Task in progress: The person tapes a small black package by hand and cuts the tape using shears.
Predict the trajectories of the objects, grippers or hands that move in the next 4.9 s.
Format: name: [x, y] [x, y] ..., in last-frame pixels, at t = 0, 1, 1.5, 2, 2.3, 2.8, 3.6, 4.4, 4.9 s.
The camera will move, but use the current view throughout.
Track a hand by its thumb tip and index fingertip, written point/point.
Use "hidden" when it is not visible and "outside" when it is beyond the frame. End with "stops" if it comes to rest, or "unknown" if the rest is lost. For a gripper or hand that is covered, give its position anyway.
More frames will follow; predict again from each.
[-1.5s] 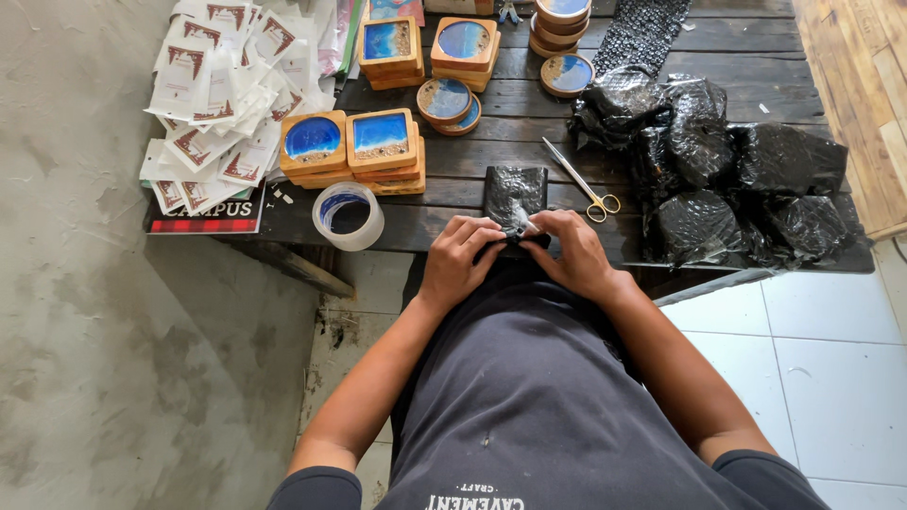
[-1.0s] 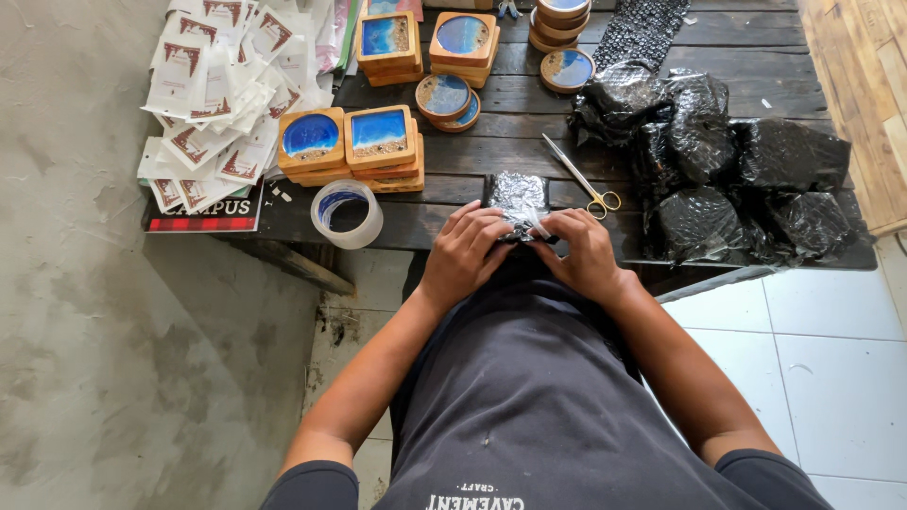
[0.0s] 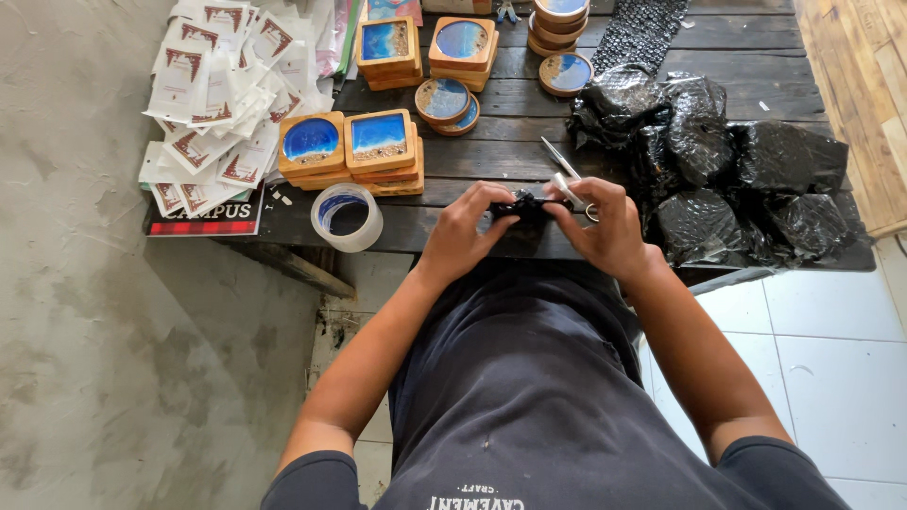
small black wrapped package: [526, 211] [531, 273] [546, 309] [544, 330] [544, 332] [537, 331] [535, 326] [520, 258] [502, 204]
strip of clear tape: [565, 191] [581, 186] [602, 255] [609, 297] [603, 298] [599, 305] [585, 314] [597, 279] [543, 188]
left hand: [513, 218]/[515, 200] [524, 251]/[519, 237] [535, 311]/[515, 310] [529, 337]/[521, 355] [525, 333]/[505, 356] [528, 330]/[502, 348] [518, 320]/[512, 317] [514, 298]/[526, 294] [503, 225]/[508, 216]
right hand: [547, 206]/[571, 187] [549, 237]/[581, 186] [567, 302]/[610, 241] [575, 348]/[611, 302] [576, 343]/[605, 301] [573, 336]/[602, 303] [549, 358]/[590, 307] [558, 322]/[602, 275] [534, 225]/[553, 187]

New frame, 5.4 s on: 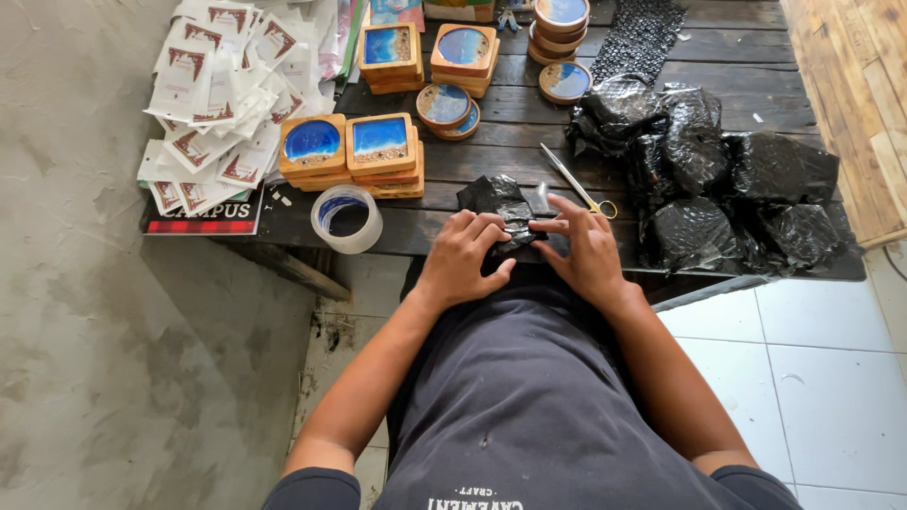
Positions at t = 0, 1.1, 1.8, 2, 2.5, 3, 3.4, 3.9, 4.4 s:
strip of clear tape: [543, 197] [516, 230] [511, 240] [513, 237] [514, 236] [512, 239] [513, 239] hidden hidden
left hand: [513, 260]/[505, 240] [506, 237]/[500, 236] [499, 249]/[503, 238] [501, 247]/[504, 237] [501, 243]/[504, 237] [497, 244]/[504, 238] [507, 242]/[504, 237] stops
right hand: [536, 241]/[549, 201] [539, 230]/[528, 235] [532, 239]/[519, 239] [535, 238]/[522, 238] [535, 239]/[523, 239] [532, 241]/[519, 237] [535, 242]/[521, 237] [527, 241]/[545, 200] [526, 239]/[531, 231]

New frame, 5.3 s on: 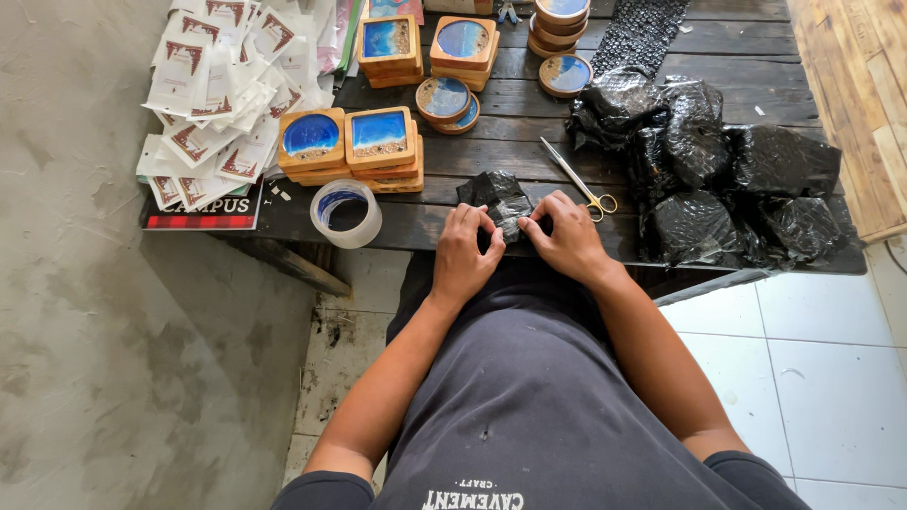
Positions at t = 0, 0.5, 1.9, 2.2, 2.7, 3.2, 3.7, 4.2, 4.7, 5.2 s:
small black wrapped package: [500, 207] [500, 206] [506, 236] [524, 300] [524, 323] [534, 322] [535, 330] [540, 331] [536, 335] [529, 327]
left hand: [498, 232]/[489, 237] [498, 235]/[501, 223] [498, 227]/[500, 220] [520, 280]/[516, 255] [510, 318]/[513, 297] [528, 324]/[513, 284] [515, 310]/[502, 291] [532, 315]/[519, 305] [530, 310]/[520, 301] [504, 305]/[509, 304]
right hand: [522, 224]/[534, 223] [522, 222]/[533, 214] [531, 240]/[546, 203] [542, 275]/[538, 252] [541, 321]/[525, 316] [525, 310]/[526, 280] [550, 305]/[542, 298] [535, 319]/[535, 304] [530, 314]/[527, 306] [541, 305]/[526, 300]

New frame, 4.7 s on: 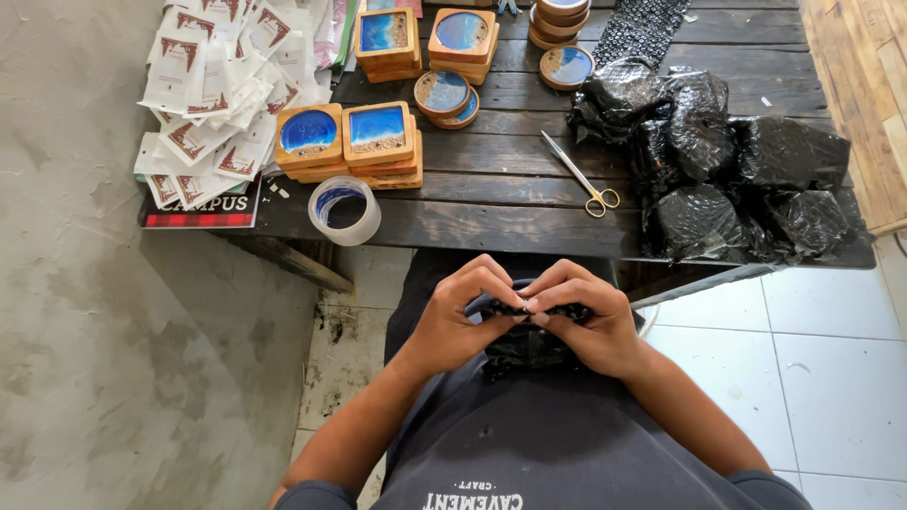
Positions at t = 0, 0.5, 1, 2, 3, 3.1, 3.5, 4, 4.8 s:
small black wrapped package: [531, 336] [524, 327] [518, 212] [515, 207] [522, 197] stops
roll of clear tape: [344, 210] [344, 210] [344, 210] [344, 210] [457, 199] [460, 196] [484, 210] [491, 251] [504, 267]
left hand: [528, 308]/[518, 299] [502, 303]/[507, 302] [514, 190]/[511, 168] [490, 188]/[500, 182] [463, 244]/[451, 232] [470, 239]/[457, 227] [484, 240]/[468, 218] [463, 211]/[486, 229] [489, 230]/[481, 268]
right hand: [529, 312]/[525, 303] [539, 302]/[524, 298] [538, 192]/[530, 199] [520, 184]/[522, 178] [481, 226]/[481, 179] [486, 220]/[488, 189] [499, 224]/[504, 185] [499, 264]/[514, 240] [501, 288]/[534, 277]

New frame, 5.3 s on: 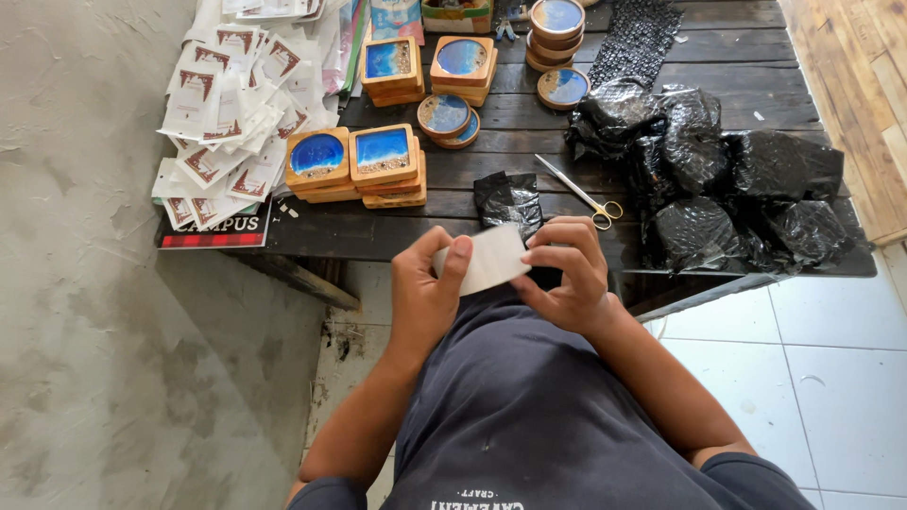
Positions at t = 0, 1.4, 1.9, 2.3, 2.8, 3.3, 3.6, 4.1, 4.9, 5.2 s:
roll of clear tape: [485, 261] [512, 257] [506, 254] [503, 249] [481, 220] [495, 227] [502, 222] [511, 224] [523, 220] [502, 235]
left hand: [465, 240]/[462, 272] [505, 319]/[496, 204] [500, 320]/[479, 204] [502, 313]/[471, 201] [512, 276]/[438, 190] [514, 290]/[446, 195] [515, 280]/[447, 205] [519, 277]/[455, 224] [477, 237]/[472, 232] [453, 234]/[446, 235]
right hand: [509, 289]/[530, 261] [546, 314]/[527, 209] [540, 318]/[530, 211] [531, 306]/[533, 212] [521, 255]/[538, 218] [521, 269]/[535, 189] [518, 267]/[545, 189] [527, 268]/[556, 197] [558, 246]/[561, 180] [500, 296]/[526, 195]

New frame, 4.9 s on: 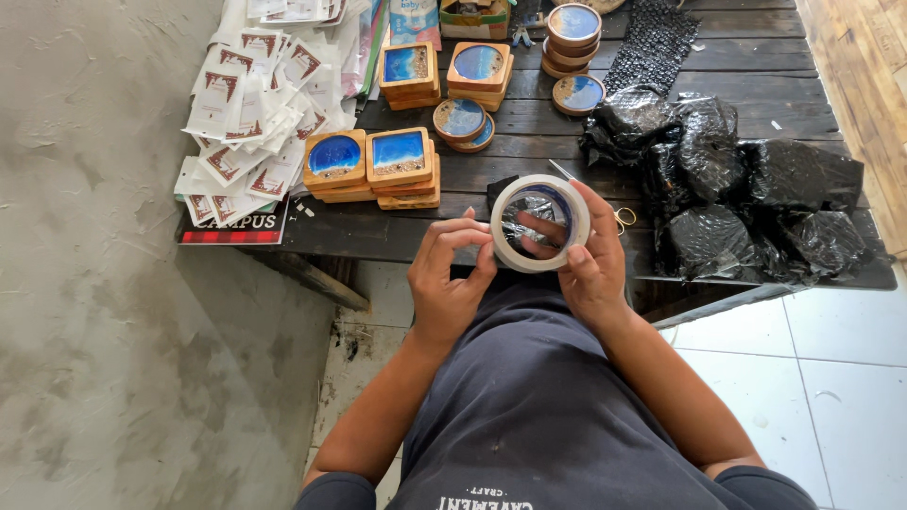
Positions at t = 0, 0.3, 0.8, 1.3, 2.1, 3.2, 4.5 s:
roll of clear tape: [540, 222] [518, 237] [534, 248] [530, 241] [527, 277] [530, 324] [532, 335]
left hand: [495, 237]/[491, 232] [471, 234]/[465, 235] [489, 237]/[491, 235] [492, 231]/[490, 233] [478, 231]/[476, 234] [519, 264]/[523, 256] [523, 277]/[524, 268]
right hand: [575, 249]/[579, 184] [515, 298]/[544, 198] [534, 291]/[555, 239] [524, 287]/[554, 235] [528, 318]/[553, 289] [621, 225]/[616, 208] [618, 227]/[630, 219]

